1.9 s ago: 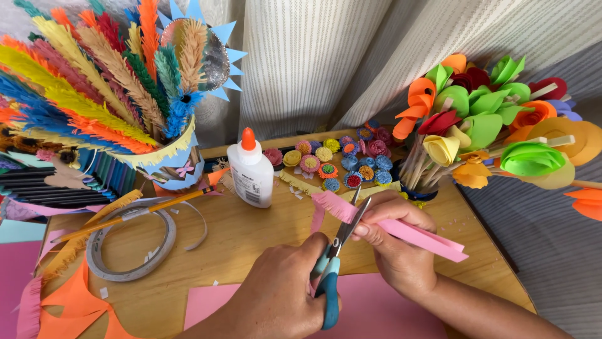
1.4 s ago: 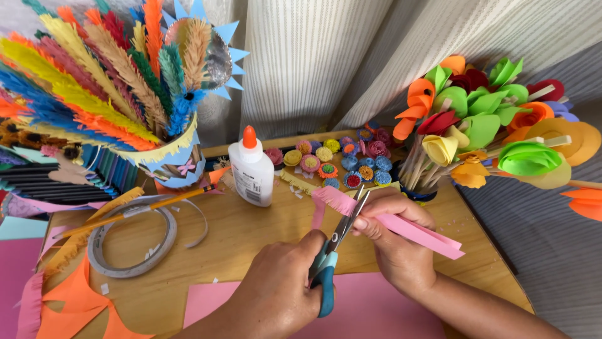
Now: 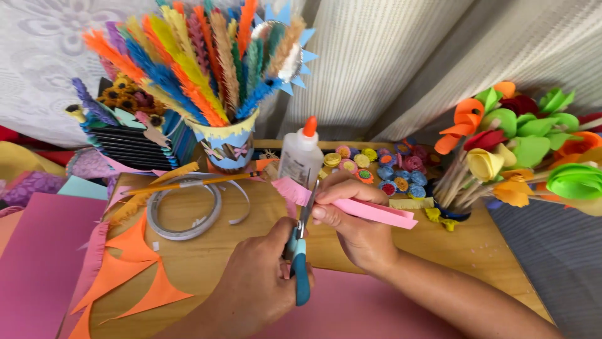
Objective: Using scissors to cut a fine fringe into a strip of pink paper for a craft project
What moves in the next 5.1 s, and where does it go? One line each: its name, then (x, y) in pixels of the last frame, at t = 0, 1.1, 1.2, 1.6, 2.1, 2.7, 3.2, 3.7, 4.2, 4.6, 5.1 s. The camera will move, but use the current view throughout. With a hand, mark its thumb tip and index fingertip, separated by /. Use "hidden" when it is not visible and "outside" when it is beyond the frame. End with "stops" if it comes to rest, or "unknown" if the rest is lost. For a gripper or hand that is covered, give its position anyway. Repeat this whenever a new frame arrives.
teal-handled scissors: (300, 239) (317, 239) (316, 240) (317, 239) (315, 242) (323, 253) (324, 253) (323, 253) (325, 251) (325, 254) (327, 256)
pink paper strip with partial fringe: (346, 205) (361, 205) (361, 205) (359, 203) (357, 201) (366, 214) (366, 214) (365, 215) (365, 208) stops
left hand: (307, 274)/(302, 247) (312, 277)/(305, 256) (316, 279)/(305, 258) (309, 276)/(305, 258) (316, 284)/(309, 260) (317, 297)/(313, 276) (315, 301)/(313, 273) (314, 301)/(309, 277) (314, 295)/(314, 271) (317, 301)/(312, 278) (324, 303)/(316, 282)
right hand: (313, 213)/(321, 203) (334, 216)/(343, 204) (333, 215)/(342, 205) (335, 212)/(343, 203) (332, 212)/(342, 204) (342, 226)/(352, 217) (343, 227)/(351, 216) (343, 228)/(352, 217) (350, 222)/(357, 196) (347, 221)/(356, 203) (349, 222)/(359, 203)

